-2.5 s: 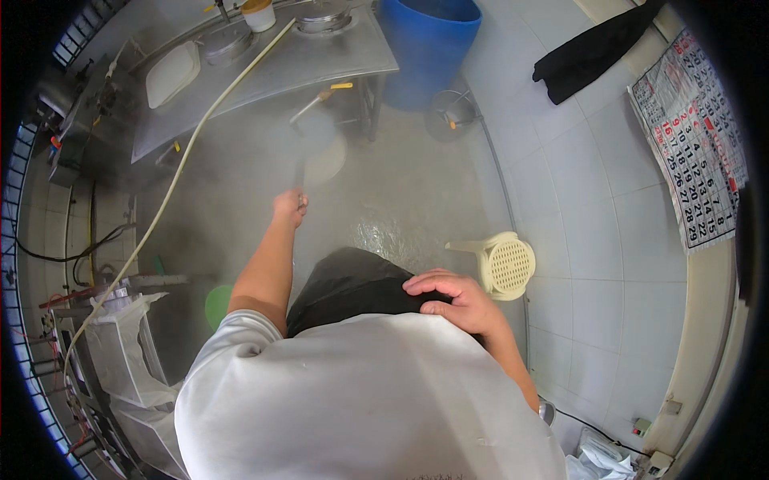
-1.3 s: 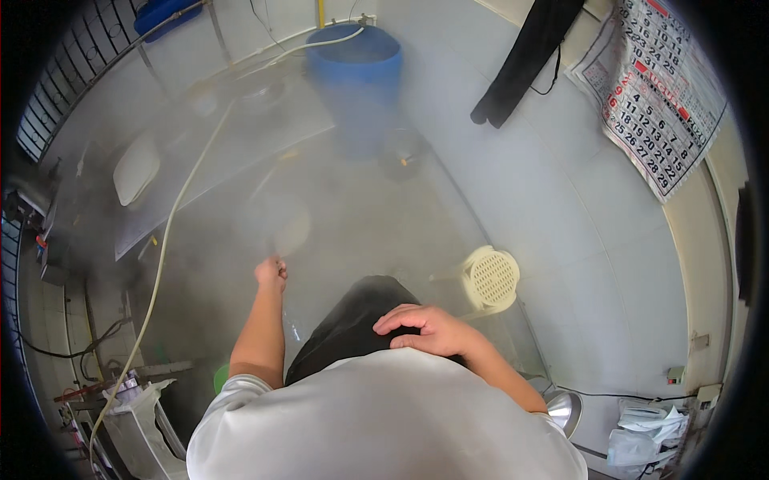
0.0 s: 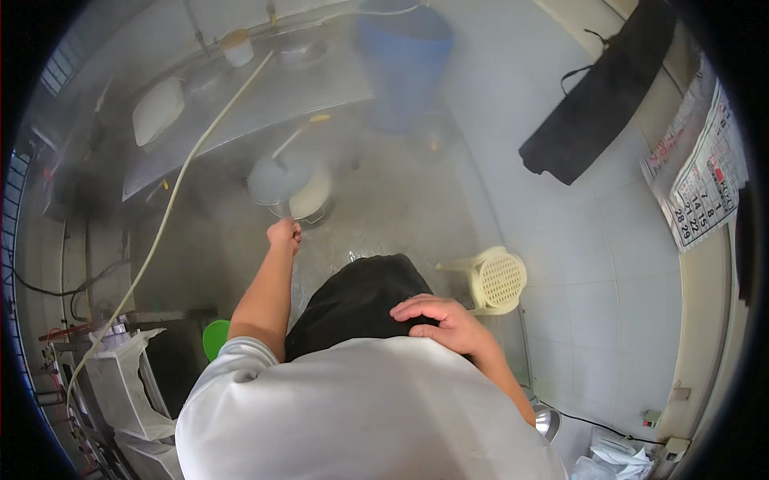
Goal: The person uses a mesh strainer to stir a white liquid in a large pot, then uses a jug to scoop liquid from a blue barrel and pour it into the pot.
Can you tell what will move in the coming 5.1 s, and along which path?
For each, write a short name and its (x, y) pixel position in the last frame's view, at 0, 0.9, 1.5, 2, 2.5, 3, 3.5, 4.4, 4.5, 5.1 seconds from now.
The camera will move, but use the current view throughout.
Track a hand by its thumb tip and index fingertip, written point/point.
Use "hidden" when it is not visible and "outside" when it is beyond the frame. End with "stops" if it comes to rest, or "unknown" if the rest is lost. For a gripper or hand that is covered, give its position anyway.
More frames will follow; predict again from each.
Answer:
long-handled mesh strainer: (279, 187) (282, 173) (275, 178) (283, 175) (284, 179) (281, 182) (298, 172) (284, 175) (292, 180) (275, 182)

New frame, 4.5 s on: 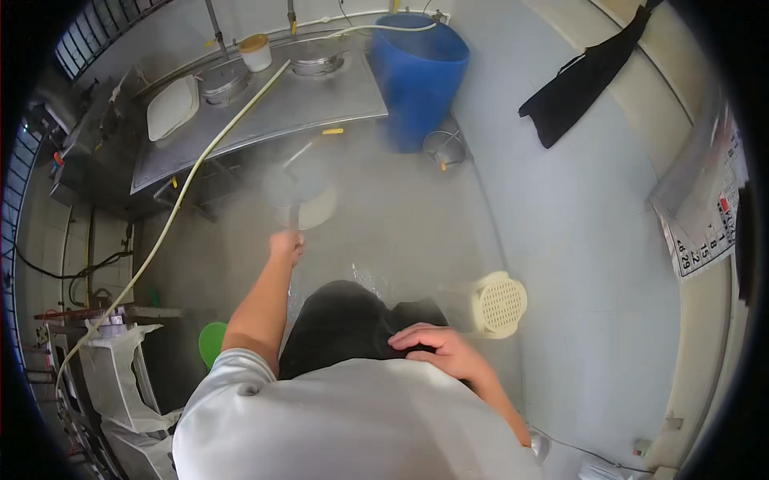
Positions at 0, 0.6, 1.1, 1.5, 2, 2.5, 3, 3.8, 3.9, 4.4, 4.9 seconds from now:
long-handled mesh strainer: (297, 188) (279, 188) (274, 184) (279, 179) (306, 172) (291, 187) (282, 196) (288, 199) (285, 200) (296, 181) (286, 190)
left hand: (295, 226)/(295, 229) (288, 231)/(291, 233) (292, 224)/(302, 230) (269, 297)/(282, 302) (287, 364)/(299, 354) (294, 363)/(299, 355) (264, 393)/(269, 385) (248, 353)/(253, 350) (251, 349)/(256, 346) (259, 349)/(262, 345) (265, 366)/(270, 362)
right hand: (408, 356)/(400, 345) (328, 259)/(332, 262) (295, 220)/(295, 229) (330, 197)/(329, 202) (330, 162)/(330, 168) (317, 170)/(317, 173) (305, 172)/(307, 175) (323, 205)/(321, 204) (323, 205)/(321, 203) (323, 178)/(320, 183) (312, 172)/(311, 172)

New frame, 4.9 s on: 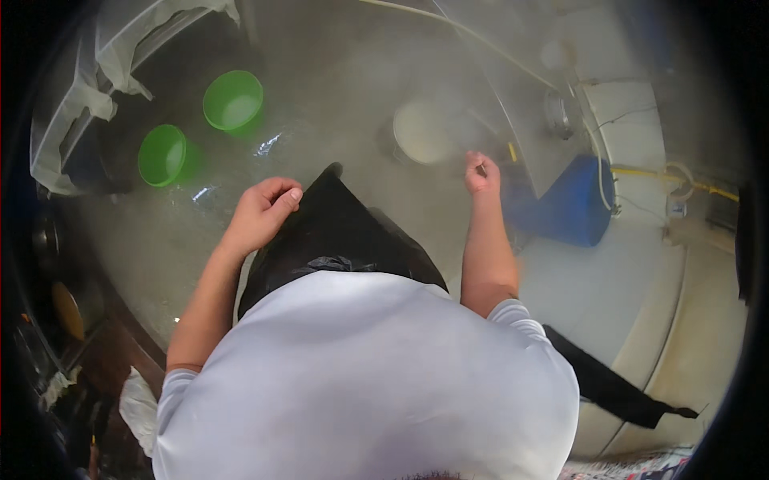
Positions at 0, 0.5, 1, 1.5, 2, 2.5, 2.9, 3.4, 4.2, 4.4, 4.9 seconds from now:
long-handled mesh strainer: (457, 130) (459, 126) (464, 130) (445, 120) (449, 121) (468, 124) (458, 124) (462, 115) (434, 128) (390, 129) (241, 191)
left hand: (300, 188)/(302, 189) (300, 194)/(302, 192) (313, 181)/(313, 183) (350, 168)/(347, 172) (447, 166)/(432, 174) (456, 174)/(455, 180) (447, 175)/(444, 179) (451, 173)/(447, 175) (408, 180)/(405, 184) (362, 197)/(360, 201) (251, 281)/(254, 281)
right hand: (484, 155)/(480, 151) (485, 152)/(480, 151) (482, 152)/(478, 151) (464, 162)/(464, 160) (456, 161)/(453, 162) (460, 182)/(454, 185) (504, 163)/(522, 158) (504, 161)/(518, 155) (492, 184)/(490, 188) (459, 203)/(459, 203) (353, 210)/(354, 201)

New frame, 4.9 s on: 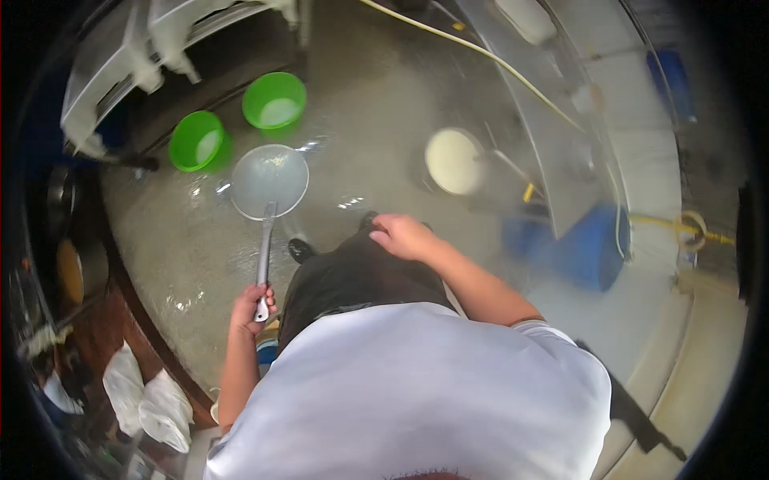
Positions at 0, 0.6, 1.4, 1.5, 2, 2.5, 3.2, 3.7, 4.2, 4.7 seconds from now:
long-handled mesh strainer: (269, 192) (167, 279) (94, 259) (90, 251) (82, 202) (108, 180) (132, 192) (252, 154) (448, 116) (485, 163)
left hand: (265, 281)/(267, 282) (208, 314)/(211, 316) (127, 286)/(129, 287) (120, 277)/(122, 279) (103, 204)/(105, 208) (131, 194)/(134, 195) (123, 226)/(118, 227) (206, 171)/(199, 169) (374, 145)/(365, 149) (444, 182)/(438, 187)
right hand: (378, 229)/(380, 221) (237, 203)/(239, 191) (113, 149)/(119, 145) (113, 144)/(119, 140) (221, 133)/(232, 135) (189, 174)/(202, 173) (302, 326)/(298, 328) (335, 316)/(336, 311) (434, 303)/(436, 303) (482, 241)/(488, 238)

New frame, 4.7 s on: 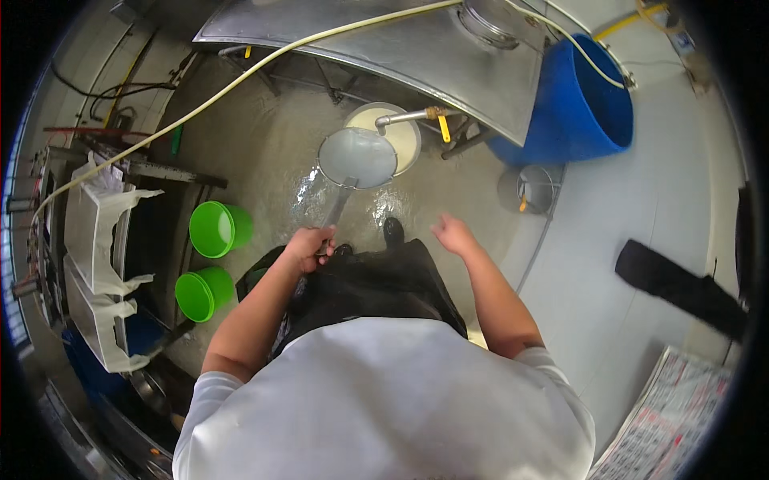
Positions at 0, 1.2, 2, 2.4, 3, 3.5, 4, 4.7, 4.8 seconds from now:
long-handled mesh strainer: (356, 164) (378, 143) (366, 140) (369, 150) (359, 144) (350, 149) (348, 160) (350, 149) (350, 145)
left hand: (331, 225)/(329, 235) (394, 211)/(394, 216) (394, 206)/(393, 211) (393, 216)/(392, 220) (380, 202)/(385, 219) (324, 279)/(328, 293) (268, 295)/(275, 303) (368, 202)/(375, 210) (380, 201)/(382, 206)
right hand: (432, 223)/(441, 209) (455, 125)/(455, 110) (450, 134)/(465, 114) (451, 145)/(463, 120) (379, 187)/(376, 204) (390, 163)/(387, 175) (374, 164)/(377, 169) (371, 179)/(372, 189) (377, 178)/(377, 191)

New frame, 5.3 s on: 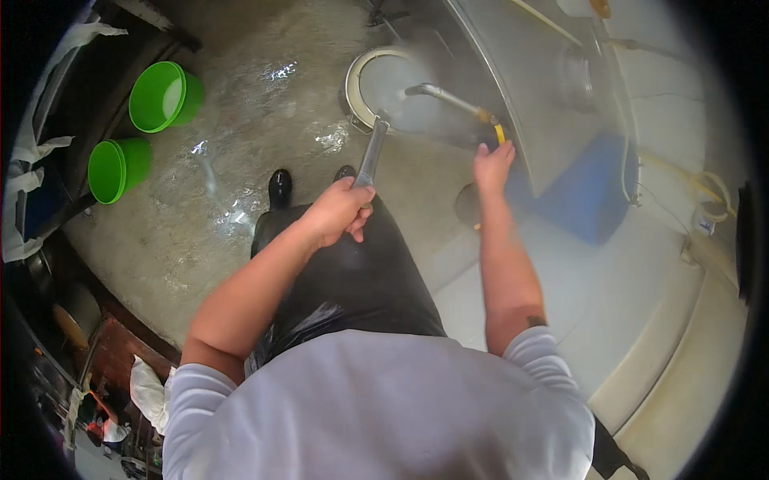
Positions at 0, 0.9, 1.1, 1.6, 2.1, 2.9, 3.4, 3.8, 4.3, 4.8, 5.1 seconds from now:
long-handled mesh strainer: (394, 100) (390, 104) (333, 114) (224, 207) (465, 306) (391, 239) (431, 150) (426, 124) (409, 88) (407, 94) (398, 91)
left hand: (373, 188)/(368, 192) (369, 194)/(363, 197) (301, 207)/(297, 209) (205, 279)/(201, 284) (389, 354)/(383, 358) (337, 279)/(336, 284) (376, 179)/(385, 191) (391, 143)/(396, 150) (385, 135)/(384, 139) (360, 153)/(356, 158) (336, 166)/(331, 172)
right hand: (481, 140)/(508, 139) (489, 139)/(496, 134) (438, 169)/(441, 163) (374, 262)/(378, 255) (406, 298)/(390, 294) (436, 324)/(432, 320) (448, 310)/(449, 312) (474, 289)/(473, 288) (470, 306)/(468, 305) (480, 301)/(478, 303) (478, 288)/(477, 290)

